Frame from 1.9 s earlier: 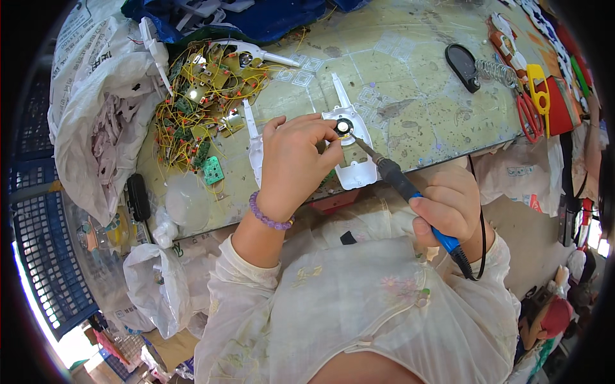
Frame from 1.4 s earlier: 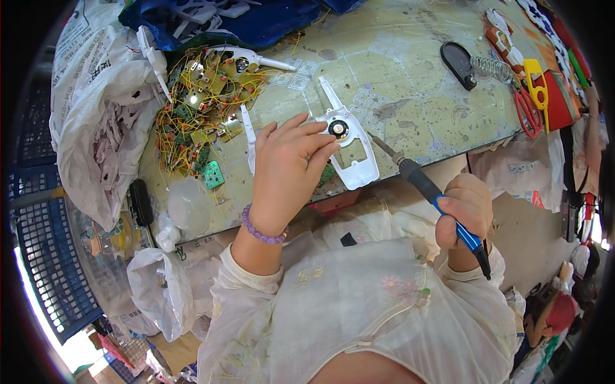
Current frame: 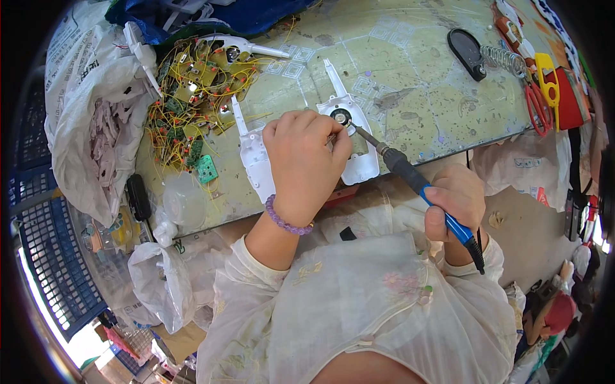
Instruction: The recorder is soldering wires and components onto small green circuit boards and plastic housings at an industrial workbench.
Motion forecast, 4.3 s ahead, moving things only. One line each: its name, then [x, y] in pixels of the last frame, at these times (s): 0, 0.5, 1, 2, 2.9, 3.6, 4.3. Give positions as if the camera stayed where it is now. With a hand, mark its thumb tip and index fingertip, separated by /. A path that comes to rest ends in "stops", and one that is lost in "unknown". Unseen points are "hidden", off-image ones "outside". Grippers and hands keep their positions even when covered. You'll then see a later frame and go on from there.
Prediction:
blue and black soldering iron: [416, 180] [406, 186] [407, 188] [530, 74] [520, 71] stops
white front housing with speaker: [351, 133] [351, 133] [351, 133] [347, 127] [358, 120] [270, 146] [287, 146]
white back housing with antenna: [256, 158] [256, 158] [256, 158] [256, 158] [231, 164] [252, 181] [247, 183]
small green circuit board: [313, 173] [313, 173] [313, 173] [313, 173] [315, 169] [232, 155] hidden
left hand: [340, 134]/[335, 135] [340, 133]/[335, 136] [339, 135]/[334, 138] [367, 187]/[375, 159] [329, 177]/[316, 146] [250, 141]/[240, 133] [282, 145]/[255, 130]
right hand: [425, 208]/[431, 189] [412, 209]/[415, 202] [414, 214]/[418, 208] [538, 70]/[537, 72] [373, 129]/[384, 122] [273, 186]/[255, 161] [284, 178]/[286, 130]

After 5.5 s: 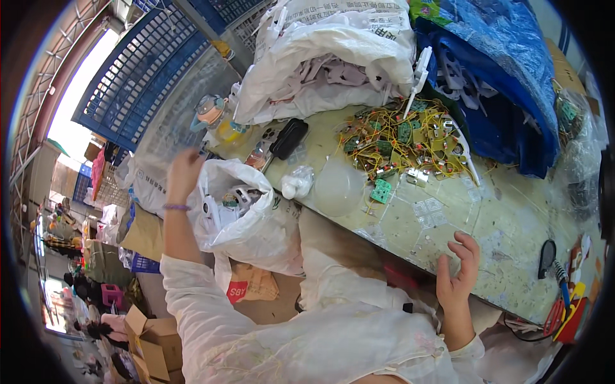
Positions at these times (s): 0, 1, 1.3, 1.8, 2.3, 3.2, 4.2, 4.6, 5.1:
white back housing with red wire: hidden [316, 83] [402, 166] [438, 225] [456, 217] stops
green circuit board with yellow wires: hidden hidden hidden hidden hidden [411, 147] [505, 241] [495, 259] [513, 246]
left hand: [206, 159]/[202, 154] [299, 104]/[298, 96] [363, 166]/[370, 163] [414, 253]/[420, 240] [411, 131]/[406, 124] [405, 151]/[409, 149] [460, 242]/[465, 229] [477, 267]/[497, 258] [475, 247]/[488, 230]
right hand: [444, 258]/[451, 245] [438, 258]/[442, 252] [435, 257]/[450, 239] [446, 243]/[453, 226] [448, 249]/[460, 236] [464, 257]/[478, 246] [508, 252]/[514, 243] [487, 266]/[499, 253] [508, 254]/[522, 248]

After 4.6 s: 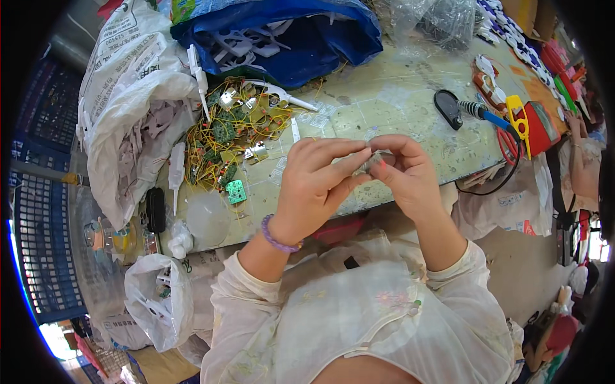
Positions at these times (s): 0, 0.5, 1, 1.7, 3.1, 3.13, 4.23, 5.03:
blue and black soldering iron: [487, 115] [487, 115] [487, 115] [487, 115] [487, 115] [487, 115] [493, 111] [410, 222]
green circuit board with yellow wires: [376, 160] [391, 131] [367, 158] [354, 171] [349, 167] stops
left hand: [361, 183]/[369, 160] [336, 171]/[331, 147] [339, 131]/[345, 131] [339, 190]/[342, 180] [341, 180]/[338, 174] [341, 181]/[339, 175] [333, 186]/[337, 181] [333, 189]/[338, 180]
right hand: [372, 173]/[372, 152] [391, 143]/[402, 125] [378, 162]/[380, 147] [364, 169]/[360, 154] [356, 183]/[359, 176] [356, 185]/[359, 177] [506, 109]/[506, 113] [423, 256]/[430, 230]

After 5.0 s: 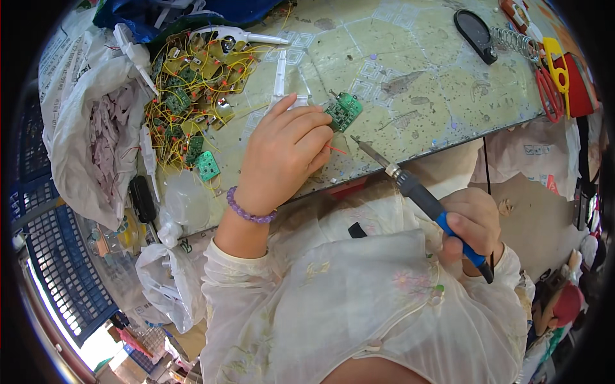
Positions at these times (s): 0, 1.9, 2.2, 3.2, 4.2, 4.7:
blue and black soldering iron: [428, 203] [413, 194] [416, 192] [431, 183] [422, 184] [417, 183]
left hand: [322, 145]/[325, 136] [324, 147]/[328, 136] [323, 146]/[327, 135] [329, 135]/[328, 128] [329, 130]/[329, 126] [328, 130]/[328, 126]
right hand: [442, 248]/[454, 216] [426, 221]/[433, 204] [428, 225]/[440, 205] [446, 216]/[457, 192] [433, 215]/[443, 192] [429, 214]/[439, 194]

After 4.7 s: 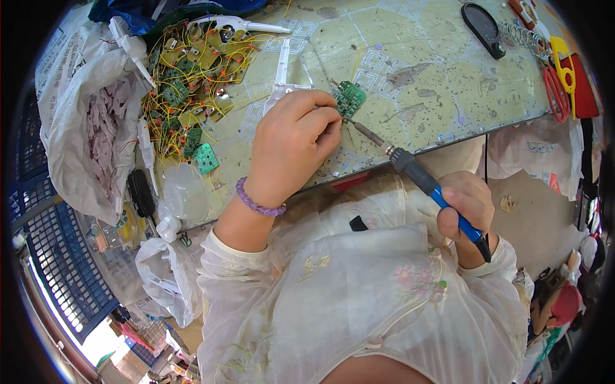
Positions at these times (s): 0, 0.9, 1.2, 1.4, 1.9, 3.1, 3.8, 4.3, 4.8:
blue and black soldering iron: [424, 180] [413, 189] [412, 190] [415, 191] [570, 162] [552, 58] stops
white front housing with speaker: hidden hidden hidden hidden hidden hidden outside [426, 99] [413, 92]
left hand: [332, 122]/[332, 117] [334, 122]/[334, 118] [333, 122]/[334, 118] [333, 123]/[334, 119] [333, 124]/[331, 120] outside outside [377, 149]/[371, 114] [353, 105]/[336, 73]
right hand: [435, 212]/[446, 192] [427, 220]/[432, 207] [424, 221]/[429, 210] [428, 223]/[433, 211] [569, 221]/[573, 202] [458, 98]/[464, 95] [452, 99]/[457, 93] [437, 99]/[440, 71] [433, 87]/[428, 64]

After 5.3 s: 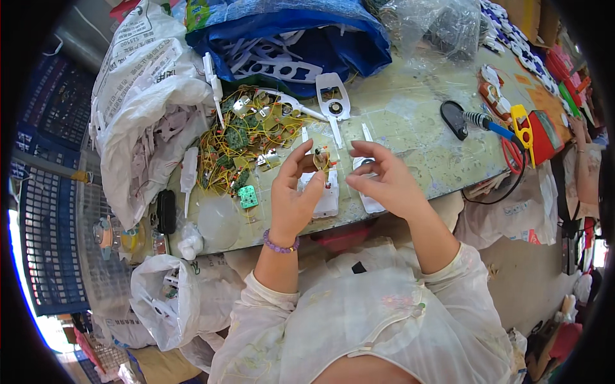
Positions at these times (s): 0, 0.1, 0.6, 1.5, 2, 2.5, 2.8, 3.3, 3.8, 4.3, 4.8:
blue and black soldering iron: [491, 125] [491, 125] [491, 125] [491, 125] [496, 128] [535, 174] [446, 207] [425, 202] stops
green circuit board with yellow wires: [323, 158] [319, 159] [331, 175] hidden hidden [357, 210] [357, 210] [357, 210] [357, 210] [357, 210] hidden
left hand: [321, 175]/[311, 142] [319, 177]/[309, 144] [331, 193]/[329, 159] [367, 172]/[368, 169] [346, 194]/[347, 189] [363, 177]/[359, 177] stops
right hand: [355, 171]/[354, 155] [355, 169]/[353, 154] [350, 150]/[339, 138] [376, 171]/[364, 157] [497, 128]/[516, 127] [557, 203]/[551, 193] [467, 252]/[478, 221] [437, 242]/[448, 213] [434, 240]/[444, 210] [424, 236]/[435, 209] [428, 247]/[440, 216]

